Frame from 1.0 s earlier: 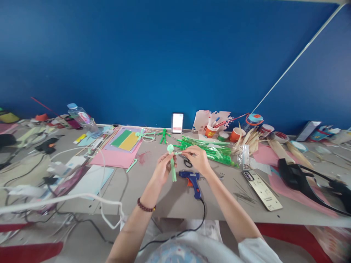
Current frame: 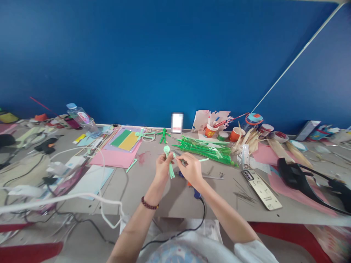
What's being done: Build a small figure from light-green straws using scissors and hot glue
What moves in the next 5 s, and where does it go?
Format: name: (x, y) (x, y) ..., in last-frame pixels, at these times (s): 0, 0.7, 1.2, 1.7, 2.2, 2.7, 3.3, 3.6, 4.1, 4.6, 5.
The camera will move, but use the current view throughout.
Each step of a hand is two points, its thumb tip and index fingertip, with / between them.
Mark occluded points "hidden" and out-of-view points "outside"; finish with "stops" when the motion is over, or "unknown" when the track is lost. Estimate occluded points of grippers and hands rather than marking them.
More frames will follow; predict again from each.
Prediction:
light-green straw: (201, 160) (177, 152) (204, 161) (179, 154) (182, 156) (203, 156) (182, 155) (206, 163) (183, 155) (207, 161) (181, 155)
left hand: (173, 153)/(172, 158) (175, 154)/(172, 157) (174, 154)/(173, 158) (177, 154)/(176, 156) (180, 159)/(178, 159) (176, 153)/(174, 155) (180, 159)/(178, 160) (173, 153)/(172, 157) (179, 158)/(177, 161) (174, 155)/(172, 159) (178, 157)/(176, 156)
right hand: (178, 159)/(176, 161) (180, 152)/(178, 154) (180, 155)/(178, 157) (181, 155)/(180, 157) (183, 155)/(183, 156) (180, 158)/(178, 160) (184, 154)/(184, 157) (181, 158)/(178, 160) (186, 153)/(185, 155) (183, 158)/(181, 161) (185, 157)/(183, 159)

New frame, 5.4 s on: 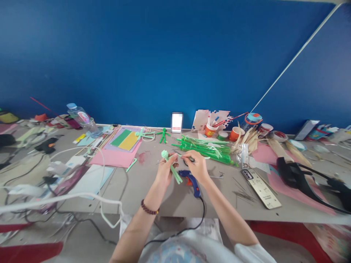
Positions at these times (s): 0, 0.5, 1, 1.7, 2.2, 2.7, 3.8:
light-green straw figure: (169, 162) (170, 161) (169, 160) (170, 164) (168, 163) (171, 164) (176, 158)
light-green straw: (205, 159) (206, 158) (182, 156) (181, 155) (204, 160) (182, 157) hidden

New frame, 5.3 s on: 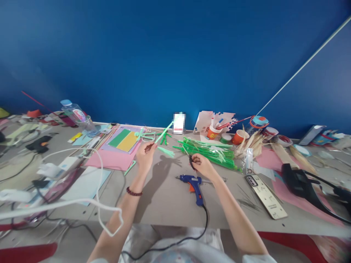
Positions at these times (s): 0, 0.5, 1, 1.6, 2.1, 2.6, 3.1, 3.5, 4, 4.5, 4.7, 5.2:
light-green straw figure: (162, 149) (158, 147) (159, 147) (161, 148) (161, 149) (162, 148) (160, 146) (163, 143) (165, 150) (179, 156) (185, 159) (188, 161)
black-handled scissors: (190, 157) (175, 163) (176, 163) (177, 163) (178, 164) (178, 164) (188, 158) (193, 161) (192, 160) (193, 160) (194, 159) (197, 159)
light-green straw: (165, 131) (181, 139) (183, 139) (184, 143) (185, 144) (178, 159) stops
left hand: (155, 145)/(154, 143) (161, 153)/(164, 151) (164, 156)/(167, 152) (166, 159)/(170, 154) (167, 159)/(172, 155) (167, 159)/(171, 155) (158, 150)/(159, 146) (150, 144)/(150, 142) (153, 145)/(152, 143) (166, 152)/(166, 150) (171, 154)/(171, 153) (176, 159)/(177, 156)
right hand: (189, 163)/(192, 161) (174, 168)/(178, 169) (175, 167)/(179, 170) (175, 167)/(181, 170) (175, 169)/(183, 173) (174, 170)/(182, 175) (185, 161)/(190, 164) (192, 163)/(196, 164) (193, 162)/(193, 160) (180, 157)/(177, 158) (187, 154)/(179, 156) (184, 157)/(184, 159)

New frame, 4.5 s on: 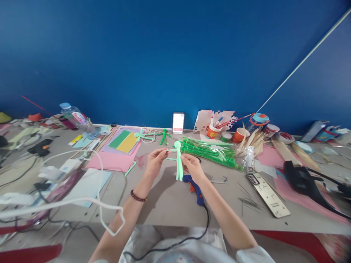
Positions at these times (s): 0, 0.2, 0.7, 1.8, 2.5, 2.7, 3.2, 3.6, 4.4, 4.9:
light-green straw figure: (179, 156) (185, 159) (188, 160) (188, 161) (188, 162) (188, 163) (188, 164) (188, 167) stops
left hand: (165, 152)/(166, 150) (170, 154)/(171, 153) (176, 159)/(177, 156) (176, 159)/(178, 159) (175, 160)/(178, 158) (175, 160)/(178, 158) (175, 161)/(179, 159) (176, 162)/(180, 161) stops
right hand: (180, 157)/(177, 158) (186, 154)/(179, 156) (183, 156)/(184, 159) (183, 158)/(184, 161) (183, 158)/(185, 161) (183, 158)/(184, 161) (183, 159)/(184, 162) stops

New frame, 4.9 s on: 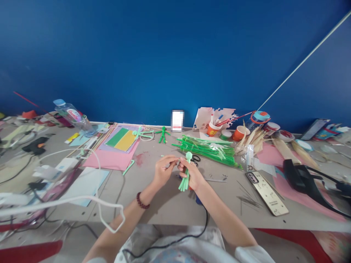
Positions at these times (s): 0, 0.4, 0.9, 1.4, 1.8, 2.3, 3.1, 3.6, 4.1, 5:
light-green straw figure: (188, 167) (188, 166) (190, 165) (191, 165) (191, 164) (191, 164) (212, 159) (207, 159) (184, 167) (171, 153)
blue hot glue gun: (197, 199) (197, 199) (197, 199) (197, 199) (197, 199) (197, 199) (191, 182) (165, 180) (145, 171) (145, 171)
light-green straw: (163, 156) (163, 156) (163, 156) (163, 156) (163, 156) (163, 156) (163, 156) (163, 156) (163, 156) (177, 159)
left hand: (175, 161)/(179, 161) (176, 161)/(179, 161) (177, 161)/(179, 161) (179, 161)/(178, 161) (178, 160)/(179, 161) (179, 161)/(178, 161) (212, 227)/(208, 203) (165, 207)/(172, 200) (166, 179)/(168, 172) (173, 157)/(171, 155)
right hand: (181, 159)/(182, 163) (180, 159)/(182, 164) (180, 159)/(181, 164) (181, 159)/(181, 163) (181, 159)/(181, 162) (182, 159)/(182, 164) (217, 145)/(215, 150) (206, 147)/(203, 150) (185, 158)/(178, 161) (178, 162)/(173, 156)

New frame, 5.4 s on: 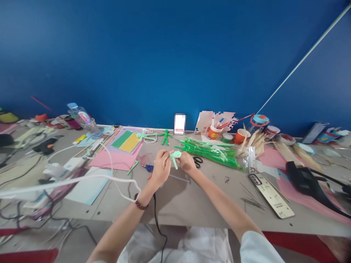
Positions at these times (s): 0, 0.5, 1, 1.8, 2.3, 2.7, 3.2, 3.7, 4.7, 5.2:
light-green straw figure: (174, 156) (168, 152) (170, 152) (170, 150) (169, 152) (171, 152) (174, 150) (171, 148) (185, 142) (184, 142)
light-green straw: (181, 154) (182, 146) (183, 149) (184, 170) (185, 185) (177, 182) (182, 183) (200, 169) (211, 166) hidden
left hand: (169, 157)/(174, 152) (169, 154)/(170, 154) (171, 155)/(172, 152) (167, 152)/(168, 153) (168, 153)/(166, 154) (167, 154)/(165, 152) (171, 156)/(172, 151) (169, 155)/(165, 150) (181, 146)/(182, 143) (178, 144)/(182, 143)
right hand: (177, 159)/(176, 162) (187, 148)/(183, 147) (178, 150)/(177, 151) (174, 155)/(173, 157) (172, 158)/(173, 161) (169, 161)/(170, 165) (173, 160)/(173, 161) (175, 157)/(174, 160) (184, 151)/(182, 150) (184, 148)/(180, 146)

